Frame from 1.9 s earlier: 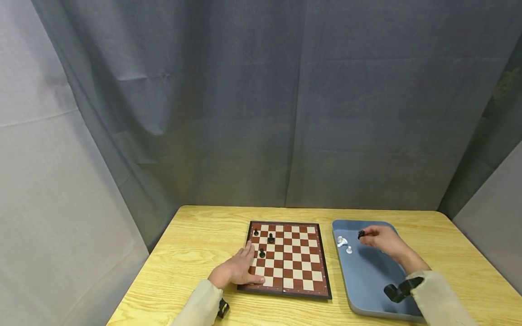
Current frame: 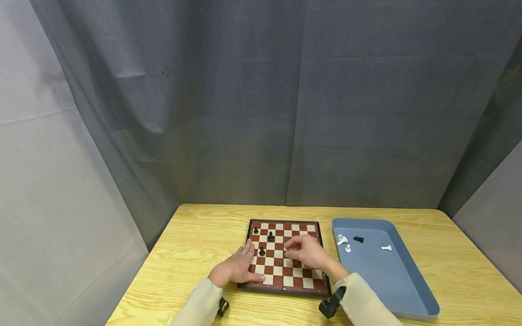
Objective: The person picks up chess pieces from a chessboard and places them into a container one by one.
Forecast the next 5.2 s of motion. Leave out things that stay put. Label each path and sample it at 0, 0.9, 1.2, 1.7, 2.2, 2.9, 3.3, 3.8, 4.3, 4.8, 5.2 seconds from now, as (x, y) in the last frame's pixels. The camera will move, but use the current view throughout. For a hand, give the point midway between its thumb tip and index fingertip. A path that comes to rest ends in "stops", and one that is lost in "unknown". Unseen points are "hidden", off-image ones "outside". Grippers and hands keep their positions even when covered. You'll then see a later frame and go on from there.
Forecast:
small black chess piece: (262, 252) (262, 252) (262, 252) (262, 251) (263, 251) (266, 252) (273, 251) (279, 248) (290, 243) (302, 238) (316, 237)
right hand: (292, 248) (274, 248) (271, 247) (268, 247) (269, 251) (273, 252) (279, 252) (285, 248) (295, 243) (306, 238) (320, 236)

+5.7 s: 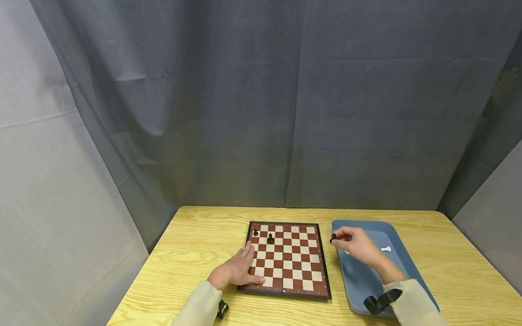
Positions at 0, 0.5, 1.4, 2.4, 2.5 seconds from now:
small black chess piece: (333, 238) (349, 238) (357, 249) (344, 263) (344, 263)
right hand: (336, 238) (351, 239) (359, 249) (338, 238) (332, 237)

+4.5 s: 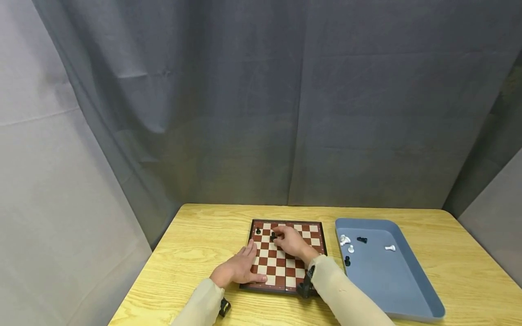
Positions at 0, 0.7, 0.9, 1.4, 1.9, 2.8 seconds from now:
tall black chess piece: (273, 237) (274, 239) (276, 239) (279, 240) (284, 238) (311, 235)
right hand: (280, 232) (280, 238) (281, 238) (285, 240) (289, 237) (315, 234)

